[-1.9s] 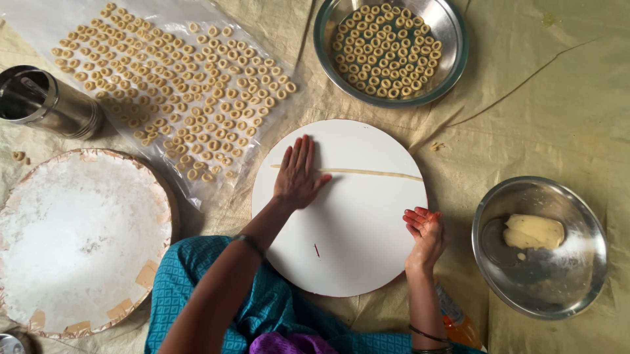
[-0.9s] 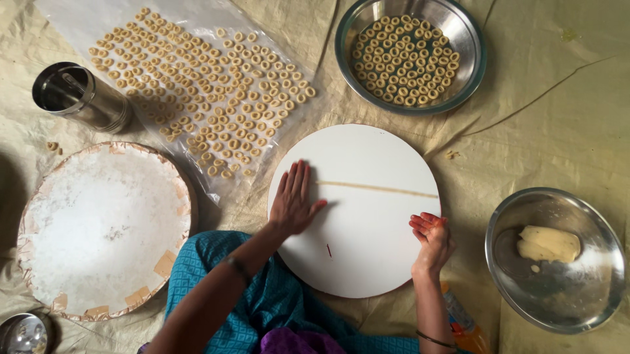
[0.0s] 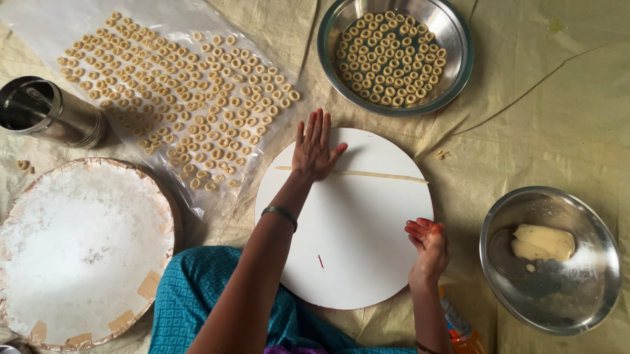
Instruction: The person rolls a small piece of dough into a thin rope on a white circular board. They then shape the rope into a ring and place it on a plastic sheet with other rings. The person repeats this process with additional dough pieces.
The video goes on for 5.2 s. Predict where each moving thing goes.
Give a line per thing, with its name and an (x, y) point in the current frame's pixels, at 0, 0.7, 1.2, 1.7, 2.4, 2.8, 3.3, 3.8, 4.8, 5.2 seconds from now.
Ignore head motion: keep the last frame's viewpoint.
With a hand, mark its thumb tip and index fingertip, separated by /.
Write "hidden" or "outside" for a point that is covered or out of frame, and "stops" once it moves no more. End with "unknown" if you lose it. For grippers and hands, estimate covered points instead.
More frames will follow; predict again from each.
thin dough rope: (352, 173) (345, 214) (352, 188) (347, 225) (353, 210) (352, 199) (353, 205) (352, 195) (347, 192) (349, 215)
left hand: (346, 145)/(324, 113) (336, 212)/(317, 174) (337, 153)/(316, 121) (318, 207)/(299, 169) (323, 179)/(301, 144) (374, 195)/(354, 158) (374, 210)/(359, 171) (398, 182)/(377, 146) (408, 183)/(385, 148) (410, 241)/(395, 198)
right hand: (442, 225)/(420, 222) (442, 225)/(418, 222) (442, 227)/(419, 224) (441, 227)/(418, 224) (443, 227)/(419, 224) (444, 225)/(420, 222) (448, 225)/(424, 221) (452, 224)/(427, 219) (460, 226)/(434, 218) (464, 226)/(437, 219)

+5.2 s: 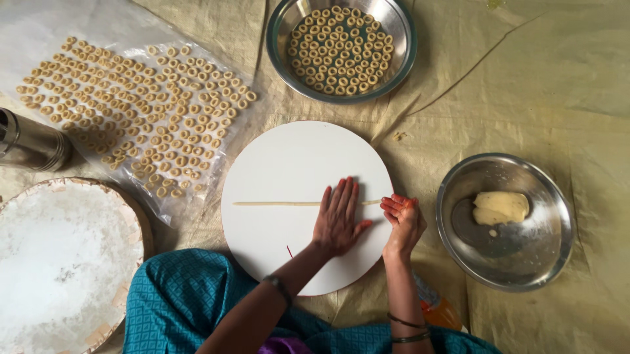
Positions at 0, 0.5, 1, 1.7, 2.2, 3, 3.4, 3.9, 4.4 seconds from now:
thin dough rope: (310, 204) (310, 192) (309, 206) (307, 183) (308, 214) (308, 204) (308, 190) (309, 183) (305, 184)
left hand: (370, 221)/(352, 182) (380, 193)/(360, 159) (382, 235)/(368, 195) (389, 179)/(379, 144) (380, 235)/(368, 194) (366, 217)/(352, 175) (334, 164)/(308, 134) (302, 188)/(271, 164) (288, 221)/(251, 204)
right hand: (417, 199)/(394, 197) (422, 199)/(399, 195) (426, 201)/(403, 196) (426, 199)/(404, 194) (426, 202)/(404, 197) (426, 200)/(403, 196) (422, 199)/(399, 196) (416, 199)/(396, 197) (378, 201)/(376, 196)

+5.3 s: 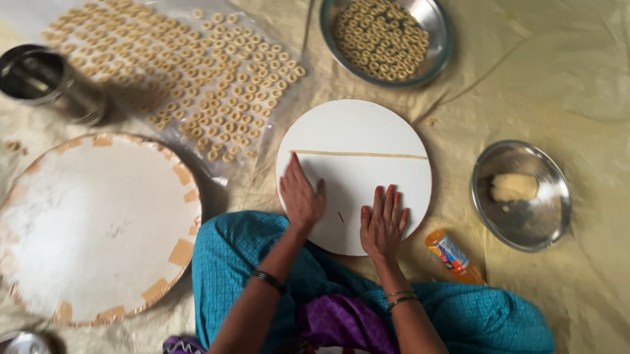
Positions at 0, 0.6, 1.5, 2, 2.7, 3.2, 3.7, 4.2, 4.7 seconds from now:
thin dough rope: (358, 154) (358, 154) (354, 159) (354, 157) (356, 156) (356, 155) (363, 168) (357, 157) (359, 161)
left hand: (323, 183)/(292, 156) (257, 131)/(263, 125) (262, 133)/(272, 131) (263, 131)/(274, 128) (263, 130)/(275, 127) (260, 130)/(271, 125) (264, 130)/(277, 125) (265, 128)/(278, 124) (269, 127)/(283, 122)
right hand: (365, 208)/(381, 187) (369, 226)/(383, 202) (296, 159)/(297, 130) (290, 146)/(297, 121) (290, 146)/(295, 122) (291, 140)/(295, 119) (323, 162)/(329, 139) (318, 135)/(326, 114) (320, 138)/(330, 120)

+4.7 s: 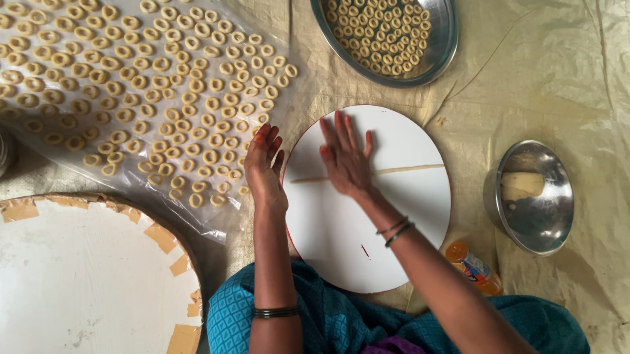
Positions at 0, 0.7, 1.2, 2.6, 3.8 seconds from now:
thin dough rope: (369, 173) (369, 182) (369, 187) (361, 179) (369, 189)
left hand: (258, 135)/(268, 124) (263, 137)/(273, 127) (266, 136)/(277, 127) (267, 143)/(277, 134) (266, 142)/(278, 133)
right hand: (322, 146)/(325, 118) (355, 160)/(359, 131) (357, 168)/(361, 137) (404, 139)/(412, 116) (412, 155)/(419, 132)

